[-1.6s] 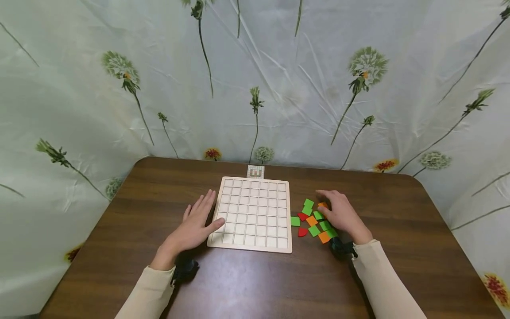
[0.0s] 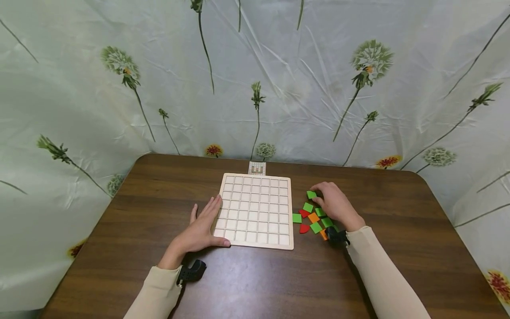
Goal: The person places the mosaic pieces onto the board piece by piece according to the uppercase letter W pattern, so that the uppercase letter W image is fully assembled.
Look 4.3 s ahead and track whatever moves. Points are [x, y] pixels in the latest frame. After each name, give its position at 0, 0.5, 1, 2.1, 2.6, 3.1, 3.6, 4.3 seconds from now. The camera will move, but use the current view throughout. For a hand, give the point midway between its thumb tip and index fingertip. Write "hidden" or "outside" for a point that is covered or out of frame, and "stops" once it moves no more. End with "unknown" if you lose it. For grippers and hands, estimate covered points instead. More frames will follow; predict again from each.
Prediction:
green square tile: [312, 195] [297, 192] [285, 193] [274, 198] stops
right hand: [311, 196] [296, 194] [283, 195] [271, 200] [271, 200] [271, 199] [274, 198] [298, 193]

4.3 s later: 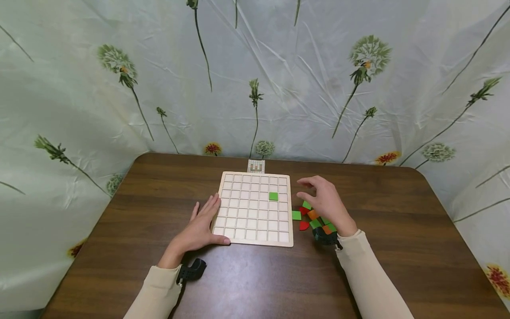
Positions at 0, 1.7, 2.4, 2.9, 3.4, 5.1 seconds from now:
right hand: [297, 190] [308, 205] [307, 204] [307, 203] [316, 200] [319, 195]

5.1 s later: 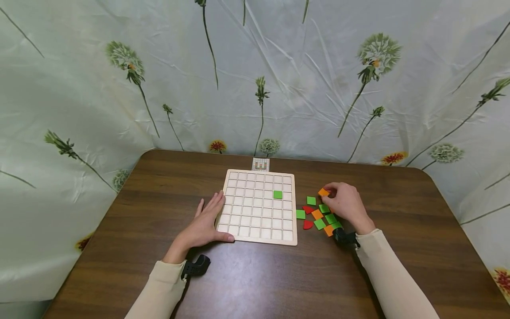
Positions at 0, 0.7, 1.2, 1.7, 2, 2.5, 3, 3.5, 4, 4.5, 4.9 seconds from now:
orange square tile: [324, 192] [307, 193] [294, 196] [284, 201] [280, 204] stops
right hand: [323, 195] [306, 195] [292, 198] [282, 201] [279, 204] [277, 204] [275, 205] [284, 203] [304, 200] [321, 202] [324, 205]

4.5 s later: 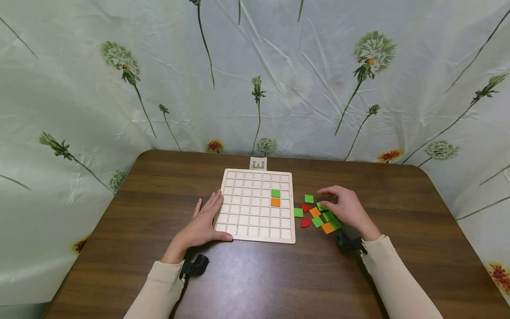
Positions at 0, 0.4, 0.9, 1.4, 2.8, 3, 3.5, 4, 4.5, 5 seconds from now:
green square tile: [321, 206] [321, 205] [320, 204] [320, 204] [301, 199] [297, 200] [287, 203] [280, 208] [276, 211] [276, 212]
right hand: [319, 200] [321, 203] [321, 204] [320, 205] [302, 202] [297, 202] [286, 205] [279, 210] [276, 213] [275, 213]

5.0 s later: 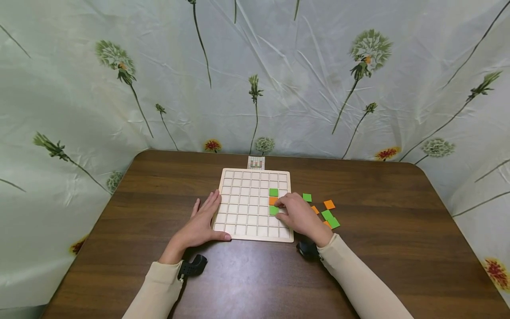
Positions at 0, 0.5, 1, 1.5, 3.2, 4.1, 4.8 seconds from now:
red quarter-circle tile: [303, 221] [303, 221] [303, 221] [303, 221] [303, 221] [304, 221] [291, 217]
right hand: [274, 212] [273, 213] [279, 210] [296, 206] [306, 219] [301, 224] [287, 222]

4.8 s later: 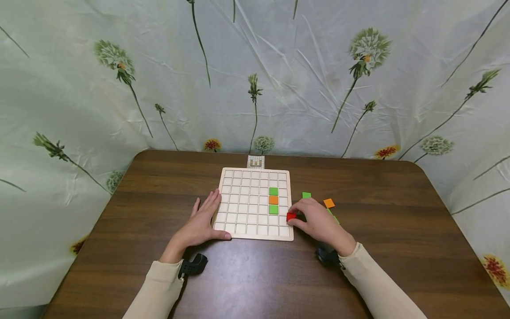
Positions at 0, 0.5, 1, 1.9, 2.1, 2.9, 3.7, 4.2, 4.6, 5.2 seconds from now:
red quarter-circle tile: [291, 216] [281, 219] [276, 219] stops
right hand: [287, 221] [277, 224] [272, 224] [272, 222] [272, 222] [296, 215] stops

